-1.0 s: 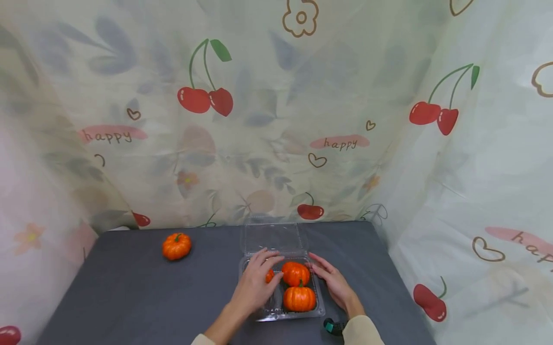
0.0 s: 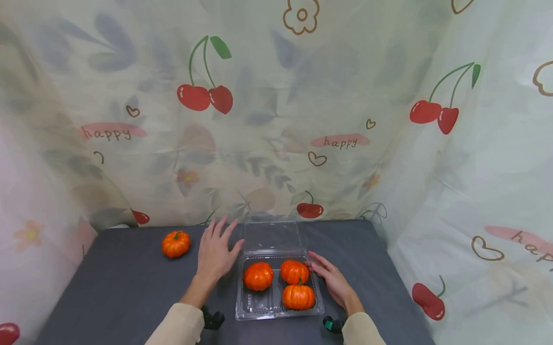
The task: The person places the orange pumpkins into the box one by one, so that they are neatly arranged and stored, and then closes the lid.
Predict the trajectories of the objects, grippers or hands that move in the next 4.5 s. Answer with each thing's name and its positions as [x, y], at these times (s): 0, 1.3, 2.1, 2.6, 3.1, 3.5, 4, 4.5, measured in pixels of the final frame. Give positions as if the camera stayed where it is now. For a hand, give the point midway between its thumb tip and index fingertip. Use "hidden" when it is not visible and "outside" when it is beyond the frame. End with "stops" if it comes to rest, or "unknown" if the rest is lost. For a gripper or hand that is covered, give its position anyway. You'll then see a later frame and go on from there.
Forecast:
small orange pumpkin: [176, 244] hidden [180, 242] [182, 243] [185, 244] [189, 245] [199, 248] [207, 250]
left hand: [241, 229] [201, 228] [189, 236] [187, 237] [191, 239] [194, 237] [207, 239] [209, 236]

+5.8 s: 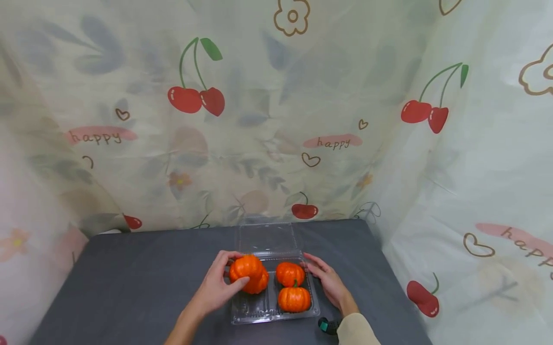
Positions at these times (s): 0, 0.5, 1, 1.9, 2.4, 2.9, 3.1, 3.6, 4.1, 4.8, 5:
small orange pumpkin: [246, 272] [260, 290] [262, 298] stops
left hand: [249, 264] [263, 283] [264, 291] [241, 265] [230, 245] [238, 249] stops
right hand: [304, 254] [304, 254] [305, 254] [304, 254] [304, 253] [300, 248] [299, 247] [299, 246] [300, 247] [302, 237] [303, 234]

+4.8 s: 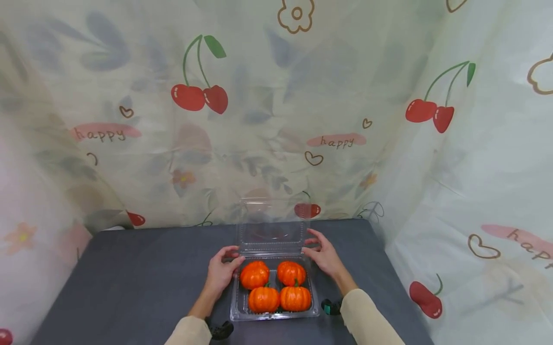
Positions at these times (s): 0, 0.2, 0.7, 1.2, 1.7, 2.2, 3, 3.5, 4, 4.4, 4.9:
clear plastic clamshell box: [274, 276] [274, 276] [274, 278] [274, 281] [274, 285] [275, 287] [271, 281] [264, 267] [266, 260] [267, 257] [265, 255]
small orange pumpkin: [264, 300] [264, 300] [264, 300] [264, 300] [264, 300] [264, 300] [260, 295] [255, 279] [257, 272] [257, 269] [256, 267]
small orange pumpkin: [296, 299] [296, 299] [296, 299] [296, 299] [296, 299] [296, 299] [292, 291] [285, 274] [286, 269] [286, 267] [285, 264]
left hand: [244, 250] [244, 250] [244, 252] [235, 250] [237, 256] [238, 264] [234, 270] [229, 259] [233, 252] [231, 264] [235, 272]
right hand: [304, 236] [305, 233] [309, 237] [312, 243] [310, 258] [308, 262] [306, 259] [303, 272] stops

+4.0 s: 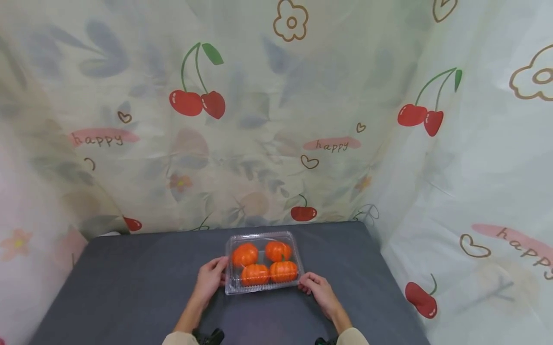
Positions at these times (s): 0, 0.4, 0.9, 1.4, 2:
left hand: [230, 255] [228, 267] [233, 276] stops

